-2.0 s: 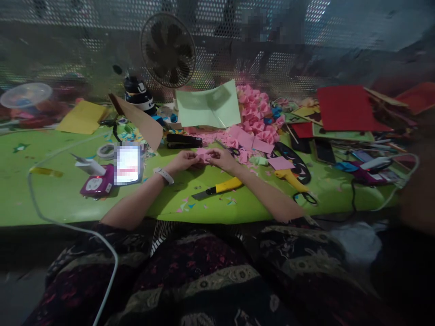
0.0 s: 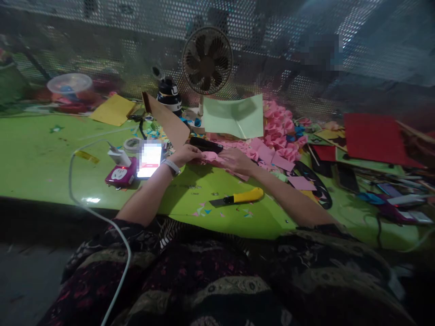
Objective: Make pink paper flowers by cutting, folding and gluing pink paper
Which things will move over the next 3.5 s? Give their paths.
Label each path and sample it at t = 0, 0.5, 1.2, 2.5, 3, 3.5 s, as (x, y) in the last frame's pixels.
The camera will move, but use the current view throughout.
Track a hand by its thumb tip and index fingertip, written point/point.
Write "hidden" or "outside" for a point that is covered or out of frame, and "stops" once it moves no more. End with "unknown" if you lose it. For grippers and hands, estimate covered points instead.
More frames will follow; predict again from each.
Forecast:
pink paper flower: (209, 157) (210, 166) (205, 158) (212, 162) (211, 161) (209, 161)
black stapler: (206, 145) (208, 137) (229, 162) (232, 165) (225, 167) (223, 167)
left hand: (209, 158)/(203, 157) (206, 170)/(203, 166) (203, 160)/(199, 158) (218, 167)/(213, 166) (216, 167)/(212, 165) (214, 167)/(212, 165)
right hand: (220, 163)/(215, 157) (214, 143)/(211, 137) (234, 167)/(229, 161) (226, 153)/(224, 149) (200, 146)/(202, 147) (199, 150)/(204, 148)

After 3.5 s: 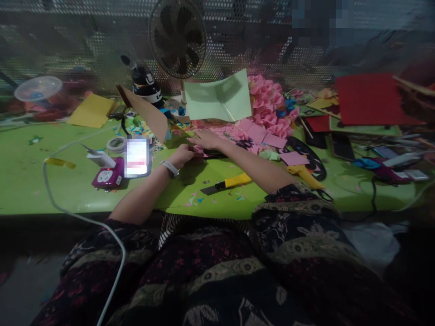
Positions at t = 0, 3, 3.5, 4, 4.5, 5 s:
pink paper flower: (197, 150) hidden hidden hidden (200, 148) (195, 133)
left hand: (204, 155)/(202, 153) (231, 138)/(223, 146) (228, 139)/(225, 148) (214, 131)/(218, 125) (203, 152)/(202, 147) (188, 135)/(189, 129)

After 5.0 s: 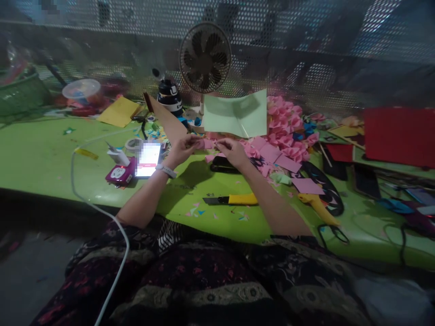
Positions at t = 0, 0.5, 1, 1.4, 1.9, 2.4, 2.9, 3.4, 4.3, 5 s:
pink paper flower: (207, 144) (212, 146) (211, 147) (213, 149) (212, 152) (214, 157) (213, 158) (211, 158) (211, 146) (210, 148)
left hand: (200, 145)/(202, 140) (207, 148)/(207, 141) (206, 147)/(206, 139) (207, 151)/(208, 141) (209, 152)/(210, 143) (213, 156)/(217, 149) (217, 165)/(218, 150) (215, 164)/(215, 150) (207, 150)/(207, 143) (209, 149)/(207, 153)
right hand: (216, 145)/(214, 145) (215, 148)/(213, 149) (214, 151)/(213, 151) (213, 153)/(211, 152) (212, 155)/(209, 145) (216, 159)/(206, 149) (217, 161)/(204, 148) (213, 163)/(206, 152) (215, 151)/(216, 146) (209, 155)/(209, 149)

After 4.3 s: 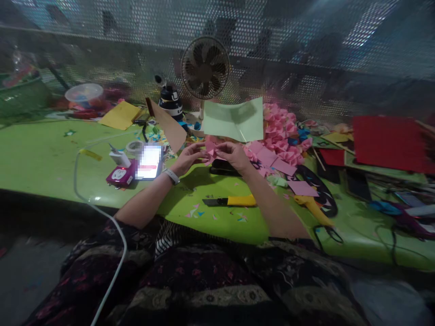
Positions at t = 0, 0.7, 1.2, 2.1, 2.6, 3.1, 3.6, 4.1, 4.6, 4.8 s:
pink paper flower: (211, 149) (210, 151) (211, 159) (212, 151) (214, 151) (213, 150) stops
left hand: (207, 153)/(207, 146) (209, 152)/(206, 156) (212, 157)/(206, 163) (209, 152)/(209, 148) (210, 154)/(209, 145) (210, 155)/(209, 151) (210, 154)/(210, 152) (209, 151)/(209, 148) (208, 153)/(212, 150) (207, 150)/(209, 141)
right hand: (214, 153)/(216, 149) (209, 158)/(208, 152) (214, 155)/(213, 155) (214, 151)/(215, 150) (216, 153)/(214, 140) (217, 152)/(214, 154) stops

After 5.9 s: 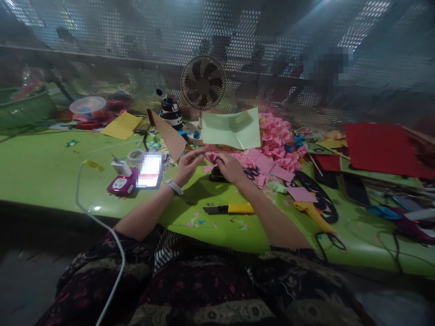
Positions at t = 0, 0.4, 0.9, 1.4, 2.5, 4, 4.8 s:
left hand: (205, 155)/(208, 151) (208, 162)/(209, 155) (206, 160)/(207, 157) (205, 158)/(206, 157) (207, 160)/(208, 158) (209, 165)/(209, 163) (206, 163)/(210, 160)
right hand: (216, 159)/(212, 160) (216, 162)/(214, 162) (214, 158)/(213, 156) (219, 153)/(219, 153) (220, 156)/(219, 156) (220, 161)/(219, 158) (218, 161)/(210, 158)

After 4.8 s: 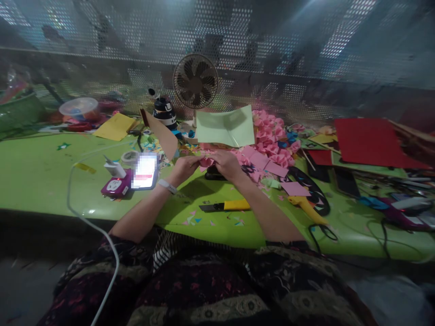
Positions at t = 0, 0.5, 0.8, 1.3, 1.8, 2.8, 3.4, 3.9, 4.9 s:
right hand: (213, 159)/(205, 157) (214, 157)/(207, 154) (212, 161)/(204, 156) (212, 160)/(205, 156) (211, 163)/(203, 162) (206, 171)/(200, 170) (211, 160)/(206, 154) (210, 159)/(206, 160) (212, 157)/(210, 160)

